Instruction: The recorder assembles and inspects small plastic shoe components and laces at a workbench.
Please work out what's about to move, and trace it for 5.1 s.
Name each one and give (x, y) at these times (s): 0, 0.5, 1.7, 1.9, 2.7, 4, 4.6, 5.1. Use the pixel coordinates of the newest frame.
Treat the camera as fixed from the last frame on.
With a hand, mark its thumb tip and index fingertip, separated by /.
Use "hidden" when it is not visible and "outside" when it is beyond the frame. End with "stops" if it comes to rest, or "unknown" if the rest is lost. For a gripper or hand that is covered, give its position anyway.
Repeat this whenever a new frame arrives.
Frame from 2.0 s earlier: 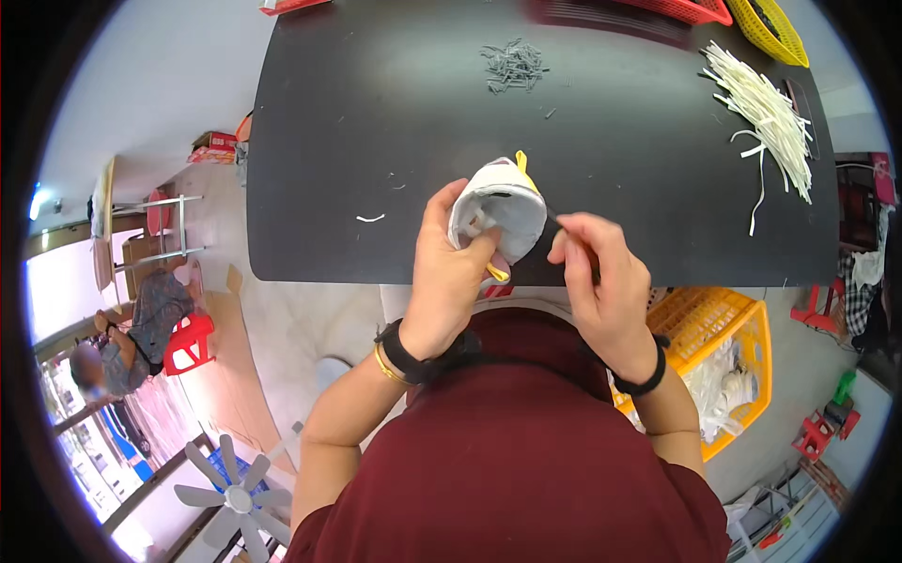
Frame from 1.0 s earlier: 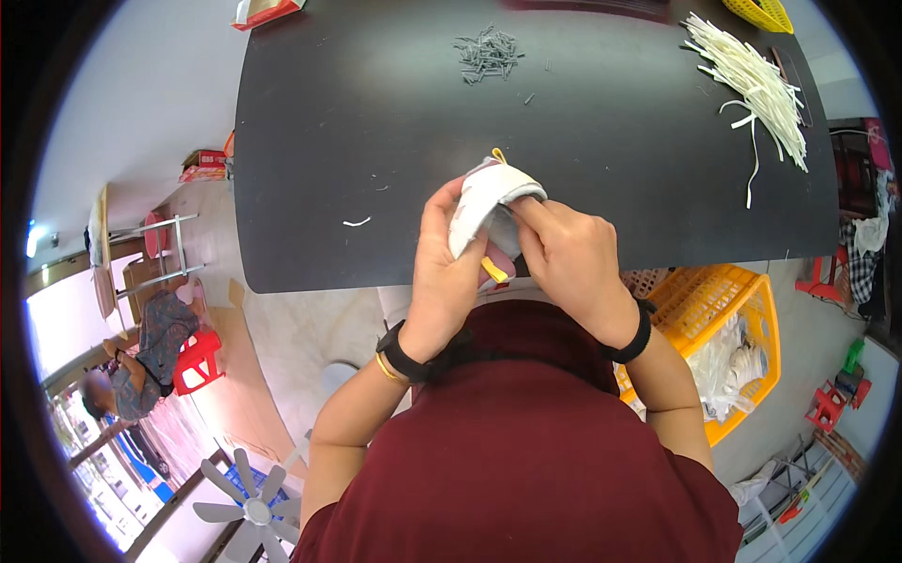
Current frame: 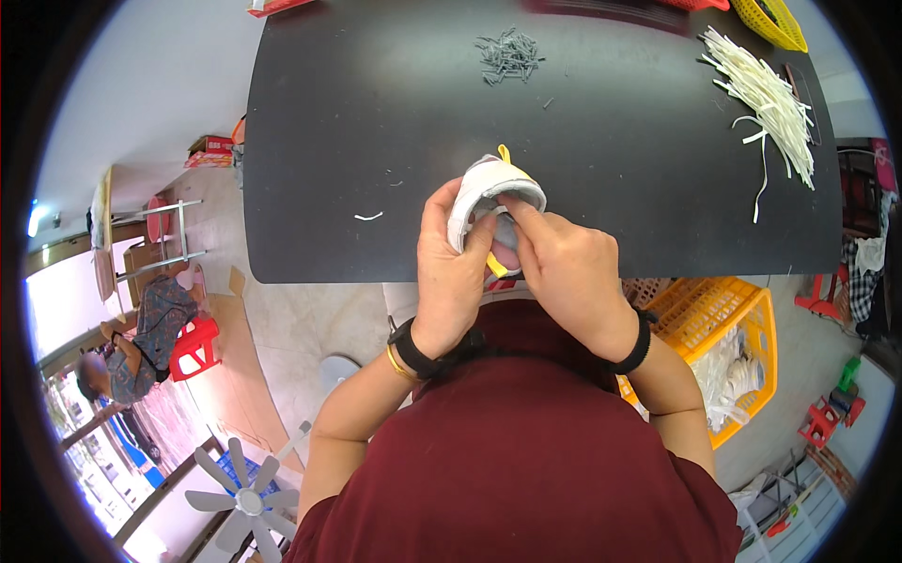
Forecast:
white child's shoe with yellow tabs: (495, 204) (509, 194) (512, 212) (513, 221) (509, 242) (650, 44) (656, 55) (734, 158)
awl with green and orange handle: hidden hidden hidden hidden (581, 239) hidden (688, 64) (688, 64)
left hand: (492, 215)/(473, 178) (496, 197)/(484, 173) (485, 210)/(502, 185) (481, 209)/(503, 192) (473, 229)/(478, 230) (419, 265)/(428, 257) (409, 272)/(418, 271) (406, 267)/(414, 264)
right hand: (520, 235)/(512, 201) (547, 217)/(522, 186) (535, 269)/(536, 248) (549, 256)/(541, 236) (545, 261)/(525, 221) (648, 118)/(643, 84) (707, 109)/(716, 82) (743, 204)/(748, 199)

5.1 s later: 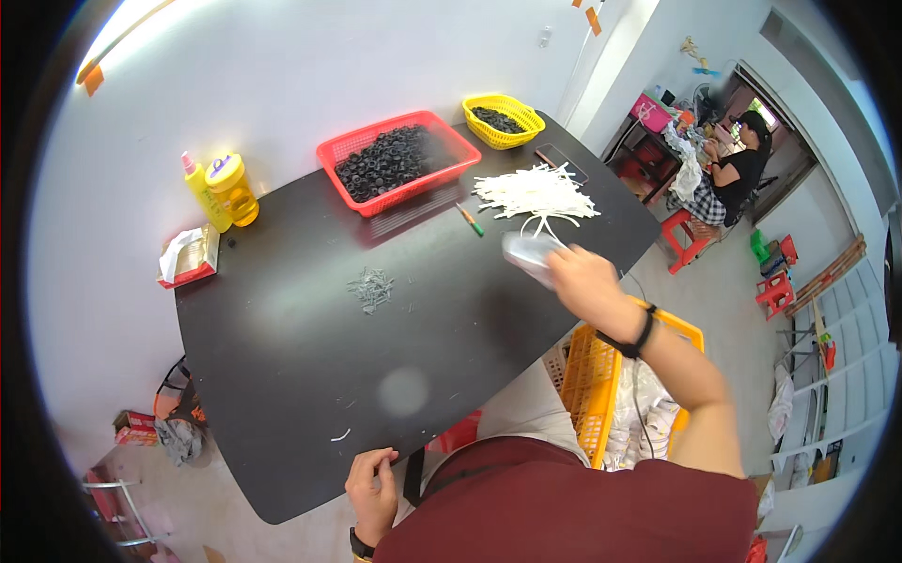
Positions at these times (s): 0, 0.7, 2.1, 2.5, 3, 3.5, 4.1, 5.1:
bundle of white laces: (536, 193) (536, 193) (563, 158) (556, 165) (567, 175) stops
single white lace: (561, 243) (561, 243) (561, 243) (561, 243) (550, 226) hidden hidden hidden
red basket of black plastic caps: (395, 160) (395, 160) (395, 160) (395, 160) (395, 160) (395, 160) (396, 162) (348, 189)
left hand: (384, 461)/(389, 455) (367, 483)/(368, 471) (403, 463)/(406, 453) (409, 461)/(410, 452) (409, 454)/(410, 446) (407, 449)/(410, 441) (567, 521)/(621, 545) (368, 394)/(371, 381)
right hand: (556, 276)/(556, 270) (589, 241)/(580, 200) (566, 168)/(571, 156) (560, 177)/(562, 160) (541, 226)/(549, 225) (572, 169)/(576, 160) (464, 173)/(457, 157) (353, 230)/(346, 225)

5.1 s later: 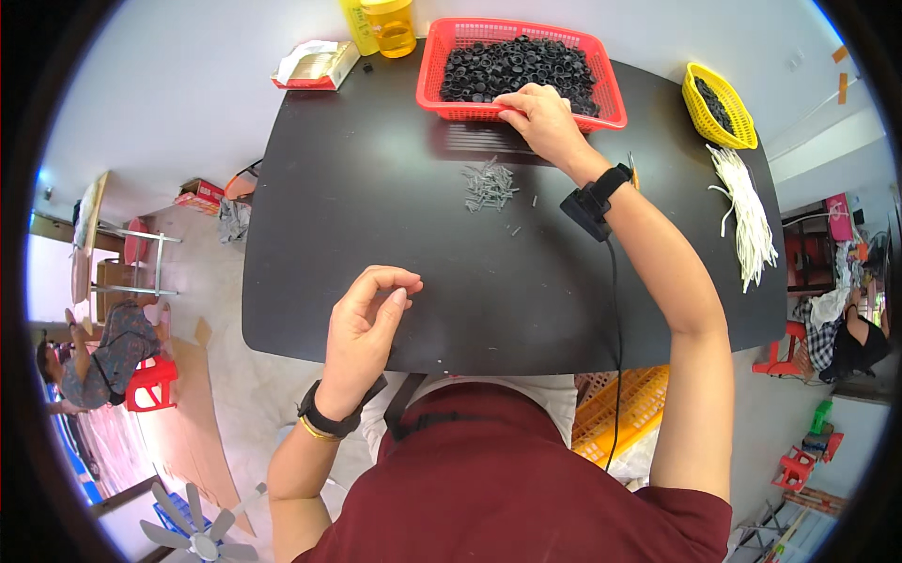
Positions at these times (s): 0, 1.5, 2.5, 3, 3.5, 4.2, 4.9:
red basket of black plastic caps: (520, 73) (466, 99) (464, 117) stops
small black plastic cap: (368, 68) (368, 68) (368, 68) (368, 68) (361, 75) (424, 237) (476, 326)
left hand: (402, 294)/(416, 283) (469, 273)/(466, 244) (368, 73)/(363, 70) (355, 80)/(355, 67) (356, 83)/(356, 79) (423, 260)/(440, 247) (456, 342)/(479, 327)
right hand: (502, 114)/(497, 106) (486, 163)/(483, 157) (611, 336)/(604, 317) (604, 319)/(596, 304) (594, 322)/(587, 306) (482, 273)/(478, 224) (474, 329)/(477, 309)

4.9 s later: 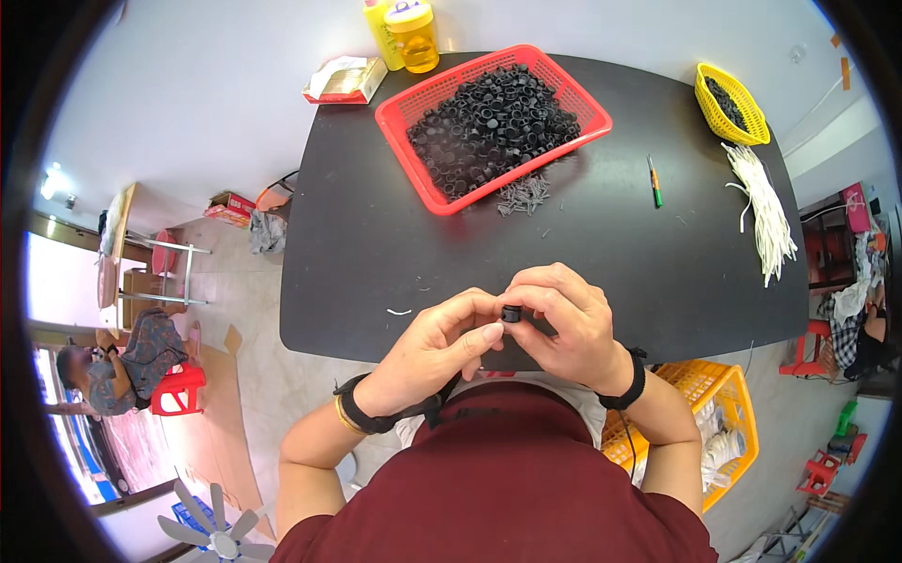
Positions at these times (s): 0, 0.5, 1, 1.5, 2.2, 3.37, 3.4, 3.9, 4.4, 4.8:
small black plastic cap: (512, 314) (505, 319) (497, 324) (482, 331) (461, 341) (457, 335) (456, 335) (445, 338) (444, 336) (352, 278)
left hand: (493, 332)/(513, 319) (495, 330)/(514, 311) (483, 329)/(506, 323) (459, 331)/(497, 321) (451, 349)/(470, 335) (451, 343)/(464, 329) (448, 341)/(465, 328) (433, 339)/(453, 328) (442, 344)/(457, 330) (369, 284)/(363, 273)
right hand: (509, 321)/(512, 299) (503, 325)/(504, 299) (499, 326)/(492, 306) (480, 338)/(478, 313) (466, 346)/(459, 325) (465, 340)/(457, 320) (463, 339)/(454, 319) (451, 342)/(442, 319) (453, 336)/(439, 317) (457, 336)/(432, 300)

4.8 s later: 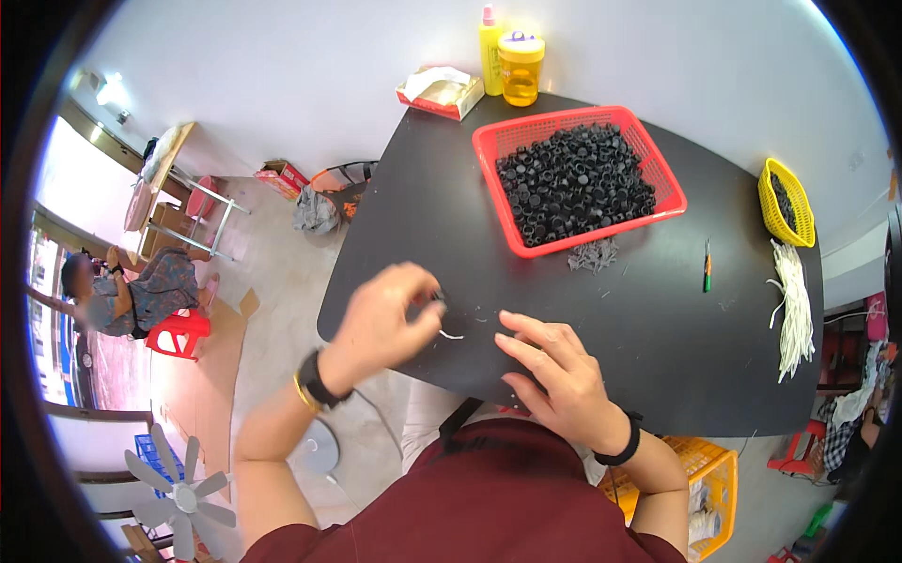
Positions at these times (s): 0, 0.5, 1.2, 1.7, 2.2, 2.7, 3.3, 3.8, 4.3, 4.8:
yellow basket of black plastic discs: (786, 203) (786, 203) (771, 199) (727, 217) (728, 241) (722, 250) stops
small black plastic cap: (437, 300) (433, 138) (503, 114) stops
left hand: (432, 303)/(429, 291) (412, 148)/(408, 148) (437, 118)/(437, 127) (425, 183)/(433, 177) (498, 267)/(511, 234) (507, 268)/(517, 239) (554, 344)/(572, 327) (560, 398)/(571, 382) (548, 400)/(559, 383) (555, 396)/(568, 382)
right hand: (511, 375)/(502, 338) (745, 290)/(749, 274) (750, 221)/(755, 206) (710, 276)/(706, 266) (720, 294)/(717, 284) (698, 324)/(697, 305) (694, 323)/(695, 318) (696, 236)/(709, 221) (689, 246)/(703, 232) (724, 226)/(729, 230)

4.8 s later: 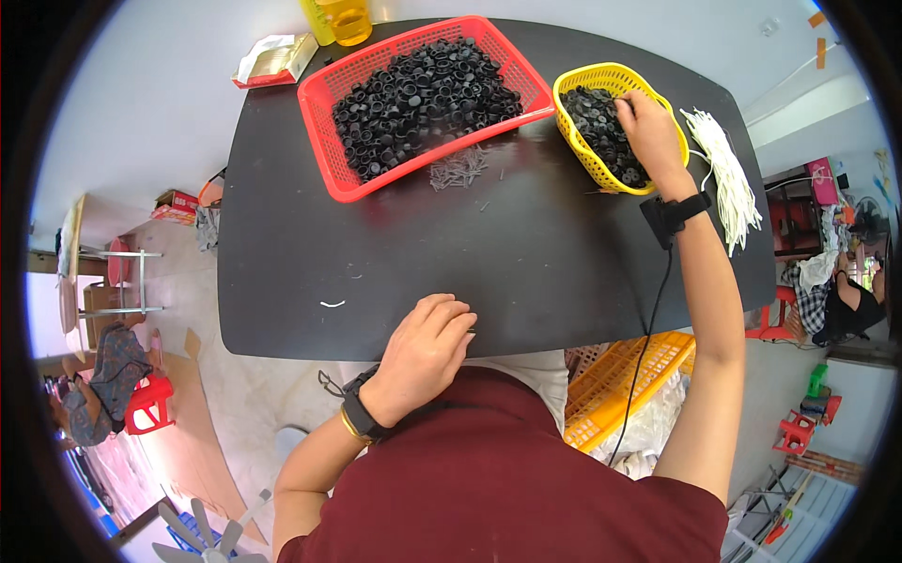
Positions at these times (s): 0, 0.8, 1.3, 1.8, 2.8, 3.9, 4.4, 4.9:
awl with green and orange handle: (610, 182) (610, 182) (610, 182) (610, 182) (610, 182) (599, 244) (622, 277) (530, 292)
handful of black plastic discs: (624, 107) (521, 249) (537, 237) stops
left hand: (465, 336)/(472, 317) (483, 341)/(496, 308) (507, 350)/(516, 303) (551, 375)/(584, 339) (446, 321)/(469, 301) (593, 395)/(595, 353) (579, 398)/(591, 362) (480, 299)/(482, 271)
right hand: (615, 102)/(623, 105) (517, 252)/(519, 239) (592, 197)/(585, 190) (663, 199)/(648, 192) (655, 242)/(653, 227) (635, 239)/(621, 236) (637, 284)/(638, 279) (520, 300)/(523, 279)

